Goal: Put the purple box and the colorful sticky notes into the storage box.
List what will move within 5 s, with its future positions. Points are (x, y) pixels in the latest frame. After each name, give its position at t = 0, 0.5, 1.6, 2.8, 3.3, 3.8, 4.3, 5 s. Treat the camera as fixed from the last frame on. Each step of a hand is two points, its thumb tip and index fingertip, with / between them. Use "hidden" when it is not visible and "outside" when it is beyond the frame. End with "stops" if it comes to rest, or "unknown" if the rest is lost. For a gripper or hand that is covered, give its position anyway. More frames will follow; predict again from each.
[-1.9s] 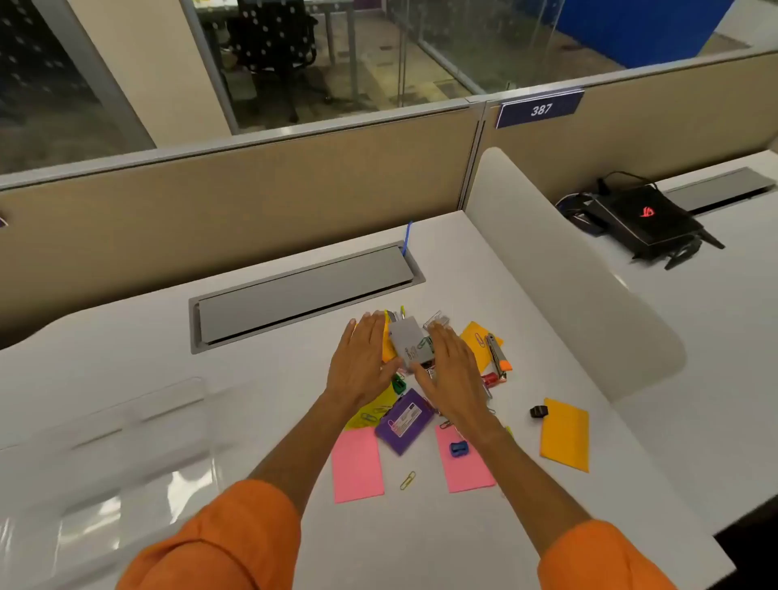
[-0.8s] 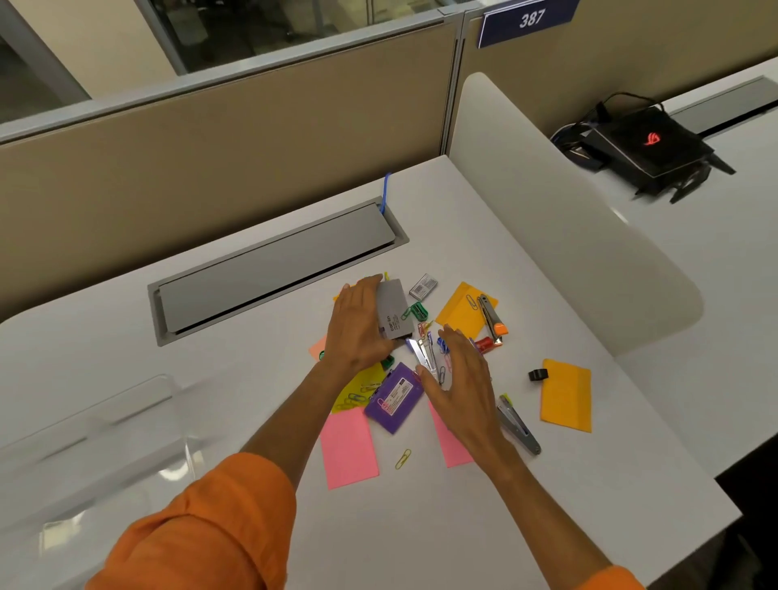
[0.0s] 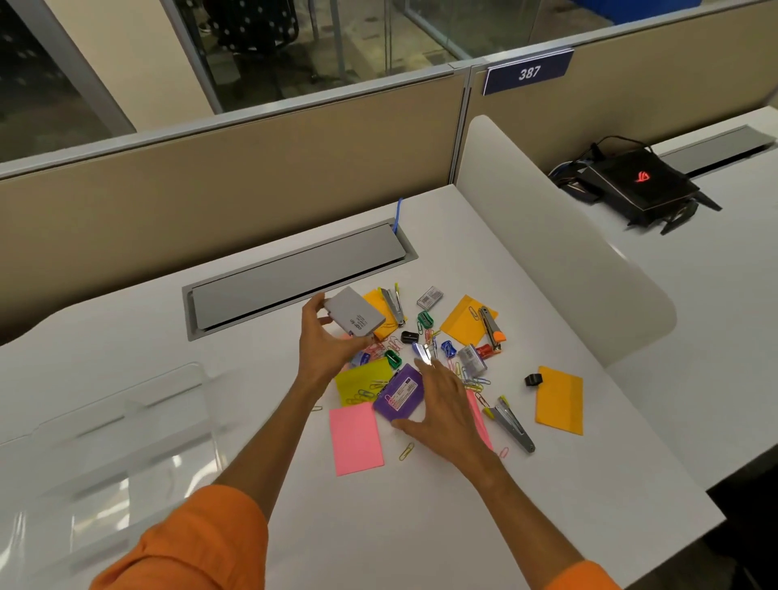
grey flat box: (354, 313) (338, 320) (332, 328) (334, 333) (338, 352) (338, 384) (296, 431) hidden
purple box with white label: (400, 394) (400, 394) (401, 398) (403, 390) (404, 360) (382, 364) (322, 411) (161, 497)
left hand: (371, 337)/(325, 297) (355, 347)/(310, 306) (350, 354)/(305, 313) (352, 362)/(309, 316) (353, 386)/(316, 326) (361, 421)/(316, 352) (342, 458)/(281, 386) (108, 570)/(63, 498)
right hand: (389, 419)/(417, 359) (406, 382)/(405, 348) (409, 409)/(399, 367) (399, 374)/(397, 364) (419, 349)/(420, 346) (396, 361)/(394, 365) (339, 403)/(343, 394) (151, 485)/(167, 470)

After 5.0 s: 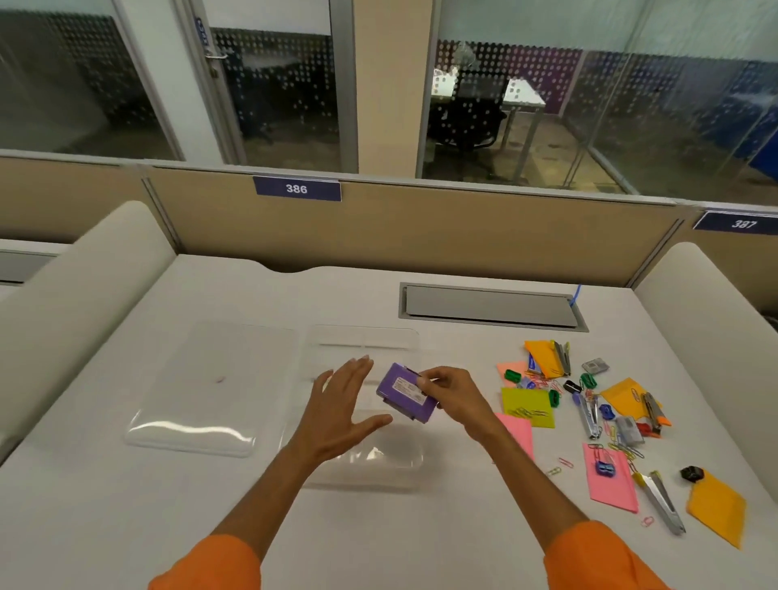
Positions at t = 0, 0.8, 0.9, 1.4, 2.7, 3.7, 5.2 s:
purple box with white label: (408, 392) (317, 435) (315, 440) (315, 447) stops
pink sticky note pad: (517, 433) (517, 433) (517, 433) (517, 433) (517, 433) (513, 441) (506, 414)
left hand: (385, 411)/(367, 361) (284, 388)/(287, 366) (285, 389)/(289, 367) (285, 389)/(284, 367) (466, 410)/(461, 381) (498, 438)/(484, 419) (504, 413)/(500, 414)
right hand: (413, 379)/(415, 378) (313, 422)/(322, 417) (311, 425)/(320, 418) (314, 416)/(322, 406) (517, 418)/(521, 397) (537, 443)/(539, 433) (540, 393)/(537, 386)

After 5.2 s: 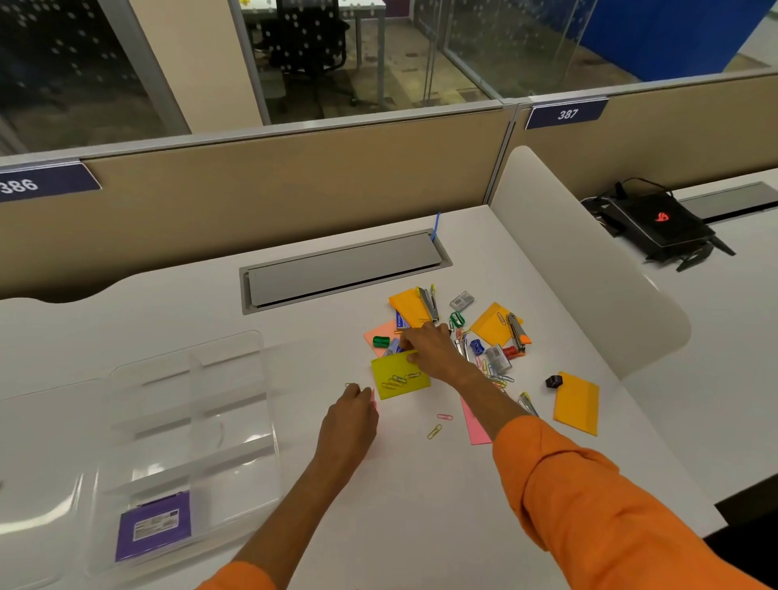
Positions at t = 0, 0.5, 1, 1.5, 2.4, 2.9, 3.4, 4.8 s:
pink sticky note pad: (372, 397) (365, 413) (376, 383) (387, 398) (408, 417) (416, 404) (412, 405) hidden
yellow-green sticky note pad: (400, 373) (402, 363) (433, 362) (417, 382) (405, 387) (398, 379) (395, 379) (391, 381)
pink sticky note pad: (475, 421) (475, 421) (475, 421) (475, 421) (475, 421) (475, 421) (484, 414) (455, 393)
left hand: (369, 397)/(369, 396) (353, 389)/(353, 399) (375, 382)/(363, 366) (384, 376)/(386, 373) (401, 375)/(392, 360) (392, 371)/(384, 361) (387, 374)/(381, 361) (379, 372)/(378, 365)
right hand: (410, 354)/(406, 346) (422, 344)/(411, 344) (453, 345)/(443, 341) (431, 358)/(429, 357) (427, 364)/(433, 359) (504, 429)/(526, 424) (473, 428)/(518, 426) (477, 376)/(474, 381)

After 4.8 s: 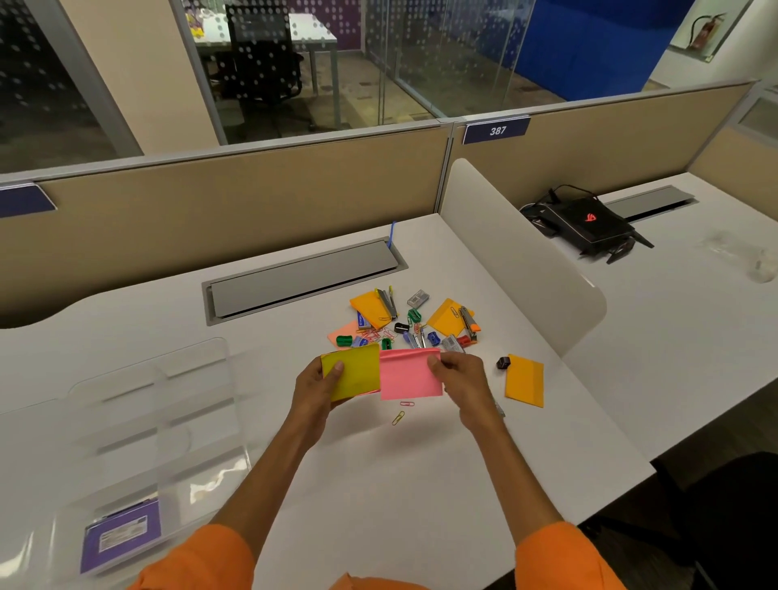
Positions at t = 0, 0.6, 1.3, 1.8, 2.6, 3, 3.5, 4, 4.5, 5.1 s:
yellow-green sticky note pad: (353, 371) (344, 351) (327, 351) (321, 348) (324, 349) (321, 346) (313, 342) hidden hidden hidden
pink sticky note pad: (410, 373) (352, 373) (331, 370) (322, 360) (324, 359) (323, 359) (325, 363) hidden hidden hidden
orange sticky note pad: (371, 309) (371, 309) (371, 309) (370, 312) (376, 310) (377, 304) (365, 335) (338, 365) (335, 373) (372, 384)
left hand: (340, 362)/(339, 357) (348, 369)/(338, 357) (326, 368)/(317, 358) (322, 363)/(315, 352) (323, 363)/(317, 352) (318, 361)/(314, 351) (314, 357)/(314, 347) (323, 355)/(312, 355) (325, 373)/(309, 359) (364, 381)/(348, 368)
right hand: (428, 356)/(425, 361) (365, 358)/(375, 356) (377, 314)/(383, 310) (364, 294)/(347, 291) (363, 297)/(357, 294) (380, 284)/(375, 282) (379, 313)/(378, 298) (350, 346)/(360, 329) (346, 399)/(347, 335) (452, 379)/(473, 353)

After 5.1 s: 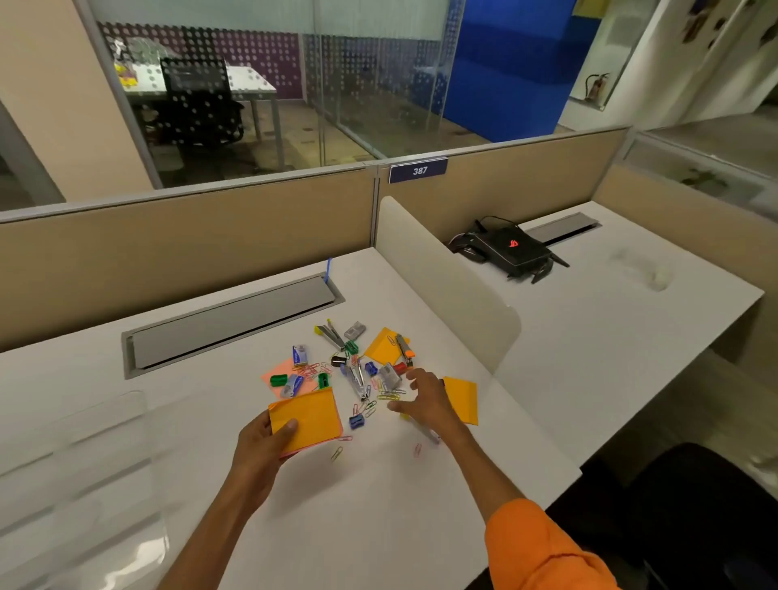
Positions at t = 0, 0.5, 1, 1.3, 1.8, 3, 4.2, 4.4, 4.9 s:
orange sticky note pad: (461, 399) (460, 396) (478, 379) (418, 357) (305, 412) (295, 412) (295, 410) (296, 408) (296, 402)
orange sticky note pad: (385, 347) (385, 347) (385, 347) (385, 347) (385, 347) (383, 349) (389, 345) (387, 334) (350, 345)
left hand: (294, 419)/(281, 407) (303, 413)/(288, 401) (300, 410)/(285, 400) (305, 409)/(292, 398) (267, 402)/(279, 403) (276, 407)/(269, 404) (276, 406)/(271, 402) stops
right hand: (386, 407)/(407, 379) (445, 411)/(486, 408) (492, 385)/(496, 386) (424, 359)/(431, 347) (310, 398)/(318, 374) (391, 341)/(370, 333) (385, 334)/(383, 328) (386, 323)/(384, 318) (339, 337)/(338, 318)

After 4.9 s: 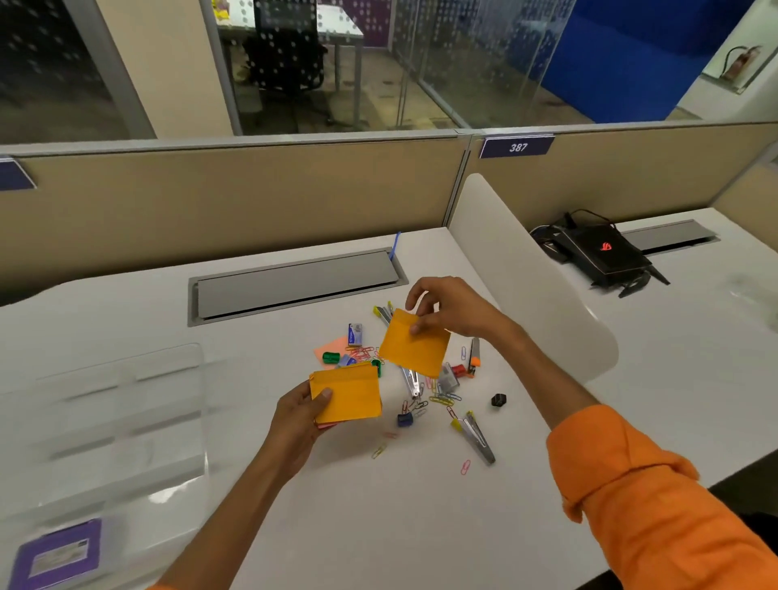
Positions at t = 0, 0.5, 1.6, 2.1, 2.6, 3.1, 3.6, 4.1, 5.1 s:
orange sticky note pad: (413, 343) (340, 416) (278, 430) (284, 428) (285, 427) (285, 424) (292, 423) (296, 423) (280, 429)
salmon sticky note pad: (338, 352) (338, 352) (338, 352) (338, 352) (336, 361) (351, 363) (373, 357) (373, 360) (316, 413)
left hand: (328, 389)/(324, 378) (299, 395)/(311, 395) (258, 426)/(258, 411) (263, 425)/(266, 411) (263, 425)/(266, 411) (263, 422)/(264, 407) (271, 420)/(273, 405) (273, 419)/(274, 403) (276, 418)/(282, 403)
right hand: (405, 335)/(407, 313) (321, 403)/(330, 379) (363, 360)/(366, 351) (359, 370)/(368, 363) (345, 377)/(368, 362) (369, 378)/(388, 364) (395, 364)/(397, 365) (389, 349)/(394, 345) (348, 405)/(346, 382)

